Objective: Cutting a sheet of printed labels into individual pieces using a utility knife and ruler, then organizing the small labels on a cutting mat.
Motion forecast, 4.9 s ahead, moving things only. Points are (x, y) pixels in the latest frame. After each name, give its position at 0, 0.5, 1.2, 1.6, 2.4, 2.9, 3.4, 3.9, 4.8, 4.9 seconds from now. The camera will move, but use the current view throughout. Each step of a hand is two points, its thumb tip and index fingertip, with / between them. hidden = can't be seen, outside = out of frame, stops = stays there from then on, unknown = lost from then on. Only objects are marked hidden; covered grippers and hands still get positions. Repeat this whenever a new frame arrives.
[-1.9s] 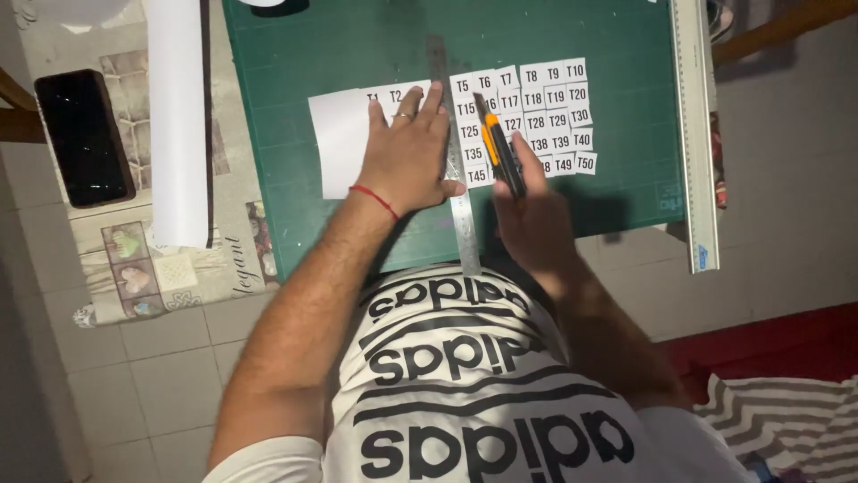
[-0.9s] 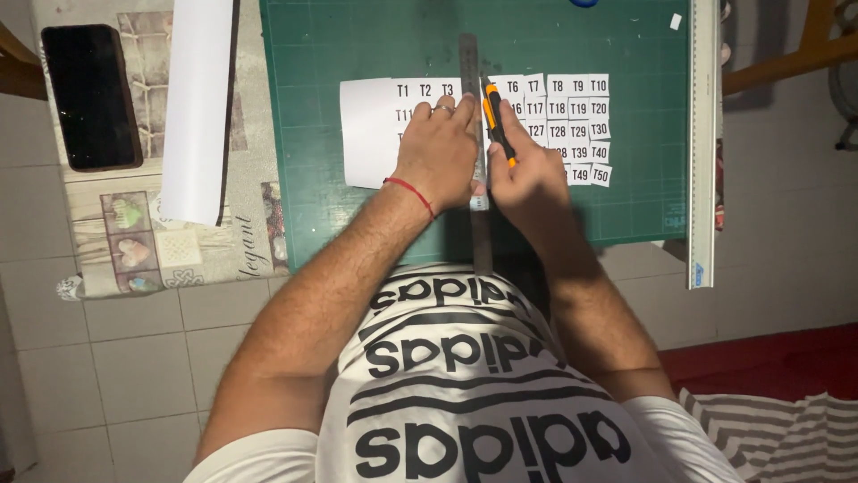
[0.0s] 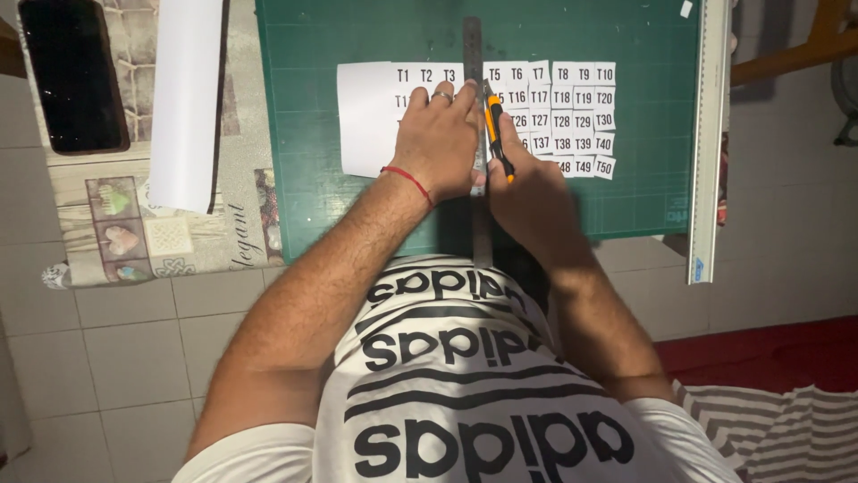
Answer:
orange and black utility knife: (497, 131) (496, 167) (499, 208) (502, 241) (497, 238) (480, 232) (482, 228) (481, 228) (499, 222) (498, 222)
thin steel ruler: (477, 144) (476, 143) (476, 144) (474, 143) (474, 148) (453, 156) (454, 146) stops
left hand: (486, 178)/(478, 106) (484, 182)/(471, 114) (484, 182)/(465, 122) (482, 178)/(463, 124) (477, 182)/(463, 101) (460, 184)/(447, 100) (456, 179)/(454, 88) stops
right hand: (500, 167)/(504, 119) (499, 199)/(504, 156) (499, 247)/(510, 193) (503, 279)/(512, 228) (490, 267)/(495, 250) (463, 265)/(477, 248) (467, 261)/(484, 246) (467, 261)/(483, 246) (476, 254)/(497, 231) (474, 256)/(497, 230)

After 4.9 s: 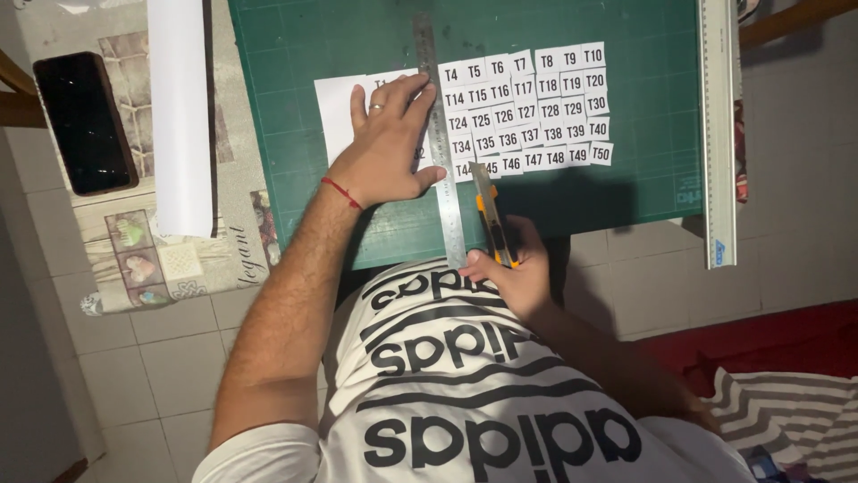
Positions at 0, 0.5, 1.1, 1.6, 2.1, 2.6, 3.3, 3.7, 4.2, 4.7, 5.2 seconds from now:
orange and black utility knife: (493, 219) (490, 219) (481, 142) (455, 109) (451, 111) (455, 131) (461, 185) (468, 220) (493, 235) (484, 234) (469, 230)
thin steel ruler: (440, 142) (439, 142) (438, 146) (434, 150) (438, 142) (438, 139) (440, 139) (439, 139) (437, 143) (417, 143) (407, 144)
left hand: (442, 177)/(432, 87) (442, 179)/(432, 88) (443, 189)/(431, 112) (440, 188)/(430, 113) (446, 182)/(436, 97) (444, 184)/(434, 110) (444, 182)/(433, 113) (446, 184)/(432, 115) (445, 189)/(429, 113) (428, 190)/(405, 133) (415, 193)/(408, 93)
right hand: (471, 255)/(495, 226) (467, 261)/(494, 226) (484, 178)/(487, 128) (457, 146)/(460, 93) (452, 146)/(453, 89) (458, 164)/(457, 116) (465, 219)/(468, 170) (469, 260)/(479, 201) (497, 271)/(508, 211) (488, 270)/(500, 213) (475, 263)/(476, 217)

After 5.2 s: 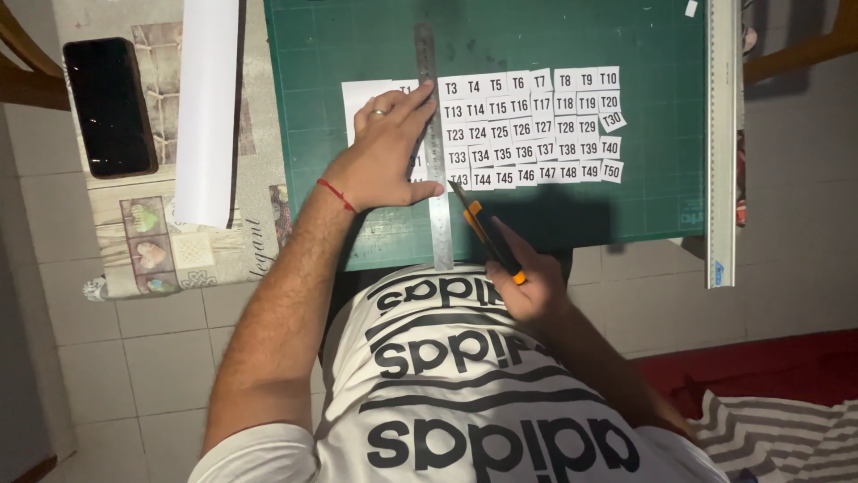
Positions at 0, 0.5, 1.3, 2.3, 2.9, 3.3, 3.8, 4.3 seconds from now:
orange and black utility knife: (489, 235) (493, 229) (502, 222) (460, 117) (459, 123) (459, 149) (461, 184) (465, 225)
left hand: (438, 196)/(440, 98) (440, 195)/(439, 97) (440, 195)/(438, 98) (445, 192)/(438, 114) stops
right hand: (493, 268)/(497, 222) (495, 262)/(500, 218) (503, 257)/(506, 214) (463, 153)/(471, 105) (462, 156)/(463, 107) (464, 183)/(465, 137) (466, 217)/(468, 172) (467, 263)/(474, 209)

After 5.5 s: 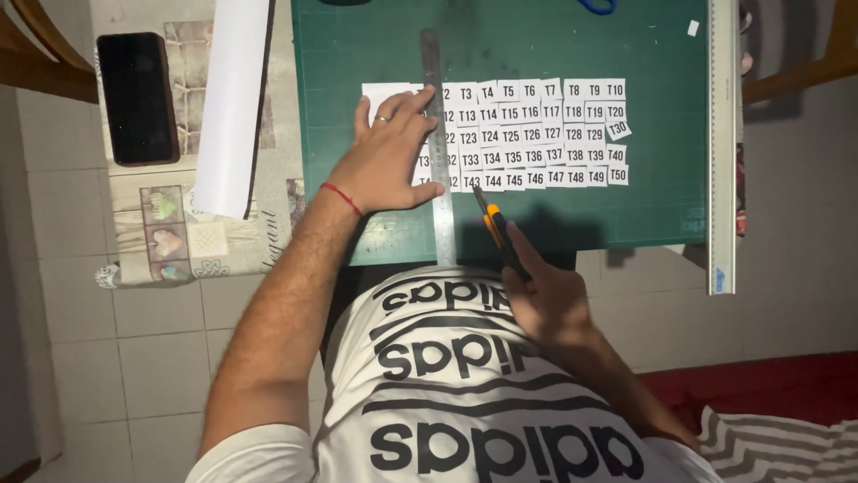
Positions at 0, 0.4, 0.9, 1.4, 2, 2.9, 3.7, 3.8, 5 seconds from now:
orange and black utility knife: (504, 239) (469, 258) (447, 307) (433, 303) (430, 301) (431, 299) (480, 184) (479, 145) (450, 142)
left hand: (441, 194)/(437, 129) (433, 200)/(433, 121) (441, 203)/(430, 111) (432, 200)/(430, 98) (432, 199)/(431, 98) (431, 200)/(430, 101) (434, 197)/(427, 123) stops
right hand: (509, 277)/(516, 223) (493, 282)/(482, 239) (438, 285)/(463, 281) (443, 274)/(451, 275) (452, 277)/(452, 274) (448, 279)/(448, 271) (477, 215)/(487, 180) (476, 189)/(484, 147) (458, 141)/(449, 103)

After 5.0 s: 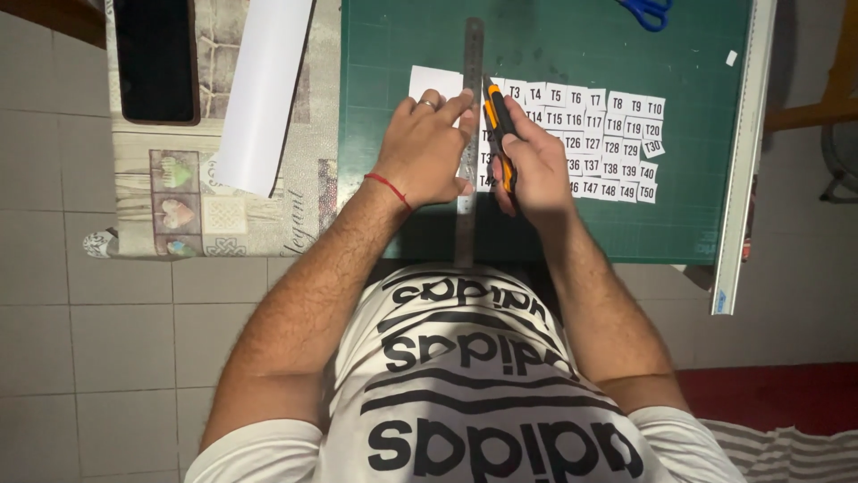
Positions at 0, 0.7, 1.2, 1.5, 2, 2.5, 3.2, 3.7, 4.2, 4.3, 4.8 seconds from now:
orange and black utility knife: (499, 141) (491, 165) (491, 196) (490, 216) (490, 259) (510, 258) (494, 256) (485, 259) (457, 267) stops
thin steel ruler: (469, 144) (468, 142) (468, 139) (467, 139) (467, 140) (461, 145) (452, 175) (448, 169) stops
left hand: (466, 191)/(468, 122) (466, 188)/(466, 120) (465, 186)/(460, 133) (469, 190)/(459, 126) (464, 188)/(461, 122) (454, 195)/(458, 116) (448, 230)/(447, 164) (451, 222)/(453, 97) stops
right hand: (510, 142)/(502, 101) (500, 181)/(505, 131) (501, 222)/(498, 165) (499, 242)/(501, 187) (496, 279)/(501, 227) (516, 285)/(516, 228) (498, 288)/(489, 248) (476, 285)/(482, 248) (450, 290)/(461, 242) stops

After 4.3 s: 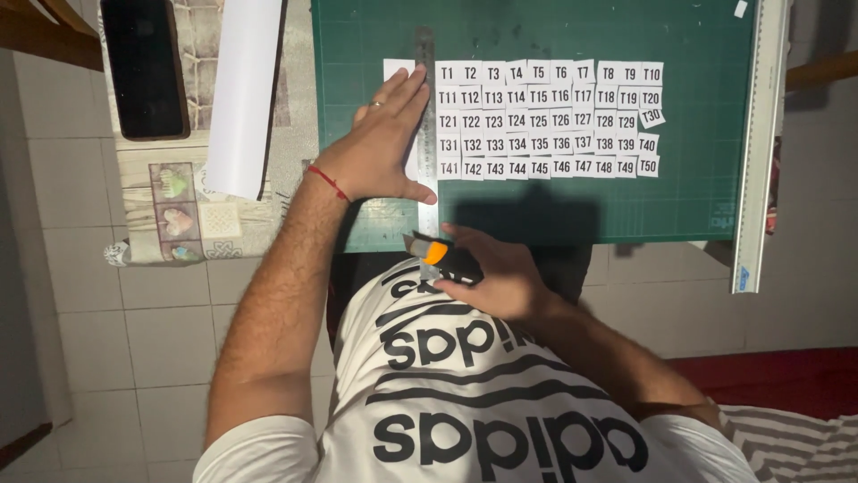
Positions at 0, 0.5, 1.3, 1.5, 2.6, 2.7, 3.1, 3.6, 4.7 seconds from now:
orange and black utility knife: (445, 256) (442, 259) (440, 263) (443, 257) (454, 116) (453, 114) (454, 120) (447, 155) (455, 243)
left hand: (434, 209)/(426, 84) (434, 209)/(427, 86) (436, 209)/(426, 88) (434, 210)/(425, 89) (425, 173)/(427, 100) (425, 172)/(427, 99) (427, 172)/(429, 99) (426, 174)/(427, 105) (428, 174)/(426, 108)
right hand: (438, 285)/(448, 229) (436, 280)/(446, 227) (439, 282)/(445, 237) (437, 283)/(443, 233) (460, 108)/(458, 76) (455, 106)/(455, 73) (452, 114)/(453, 79) (448, 157)/(445, 120) (460, 250)/(455, 207)

